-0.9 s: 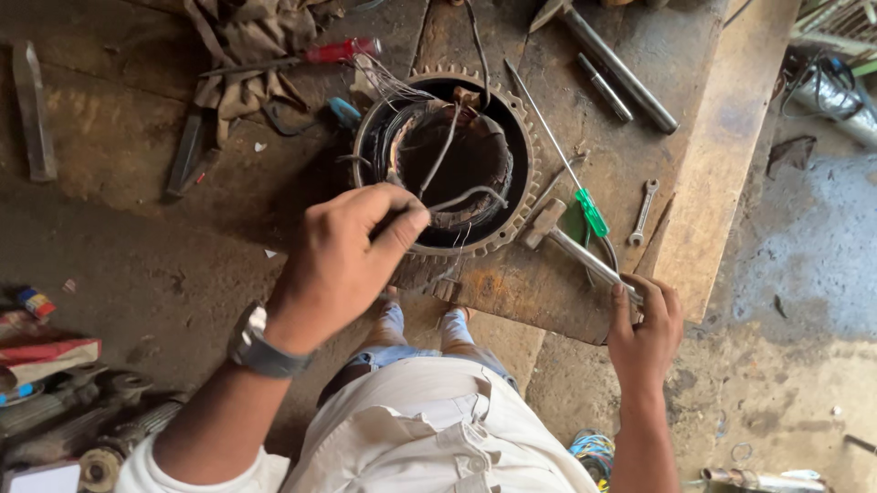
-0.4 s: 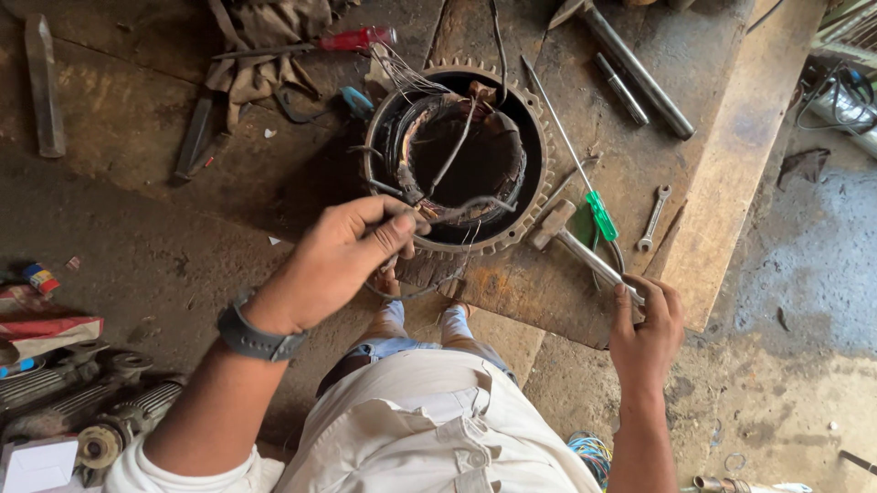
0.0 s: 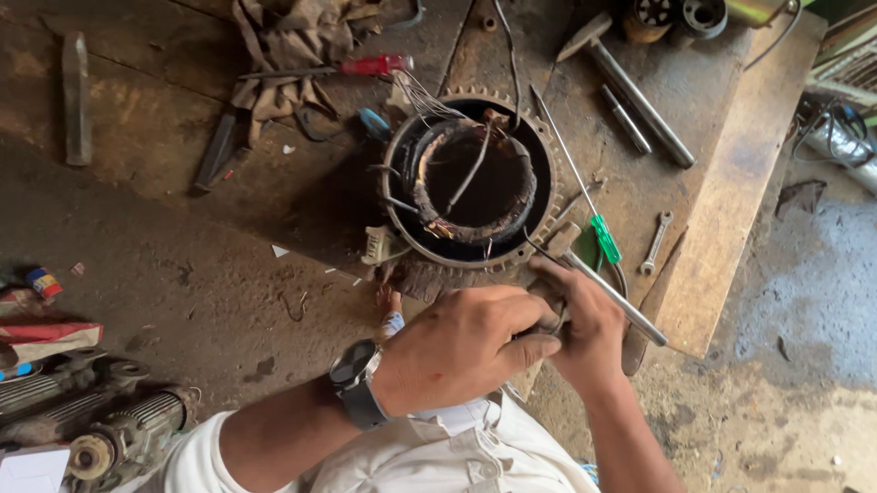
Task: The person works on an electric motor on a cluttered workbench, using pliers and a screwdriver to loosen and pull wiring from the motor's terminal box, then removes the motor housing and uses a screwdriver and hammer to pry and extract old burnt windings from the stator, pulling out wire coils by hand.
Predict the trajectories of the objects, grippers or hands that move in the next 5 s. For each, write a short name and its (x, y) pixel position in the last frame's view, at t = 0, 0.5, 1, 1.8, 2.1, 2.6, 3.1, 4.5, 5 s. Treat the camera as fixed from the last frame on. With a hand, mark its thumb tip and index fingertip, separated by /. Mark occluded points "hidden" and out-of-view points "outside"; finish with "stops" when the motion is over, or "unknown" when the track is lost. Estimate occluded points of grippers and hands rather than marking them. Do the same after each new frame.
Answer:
green-handled long screwdriver: (582, 188) (582, 188) (582, 188) (654, 249) (651, 302) (658, 305) (644, 313) (631, 306) (650, 290)
dark motor lead wire: (548, 256) (591, 249) (569, 248) stops
grey sleeved motor lead wire: (473, 170) (471, 173) (448, 137) (441, 156) stops
left hand: (548, 353)/(537, 332) (454, 252)/(446, 214) (401, 194)/(396, 178) (391, 240)/(385, 228) (439, 225)/(429, 209) (443, 225)/(437, 208) (441, 226)/(436, 210) (483, 201)/(462, 184) (523, 143)/(491, 160)
right hand: (559, 292)/(560, 265) (615, 256)/(587, 242) (595, 283)/(599, 264) (699, 316)/(704, 279) (713, 382)/(711, 339) (735, 392)/(735, 352) (741, 391)/(684, 345) (669, 371)/(666, 325) (680, 369)/(690, 328)

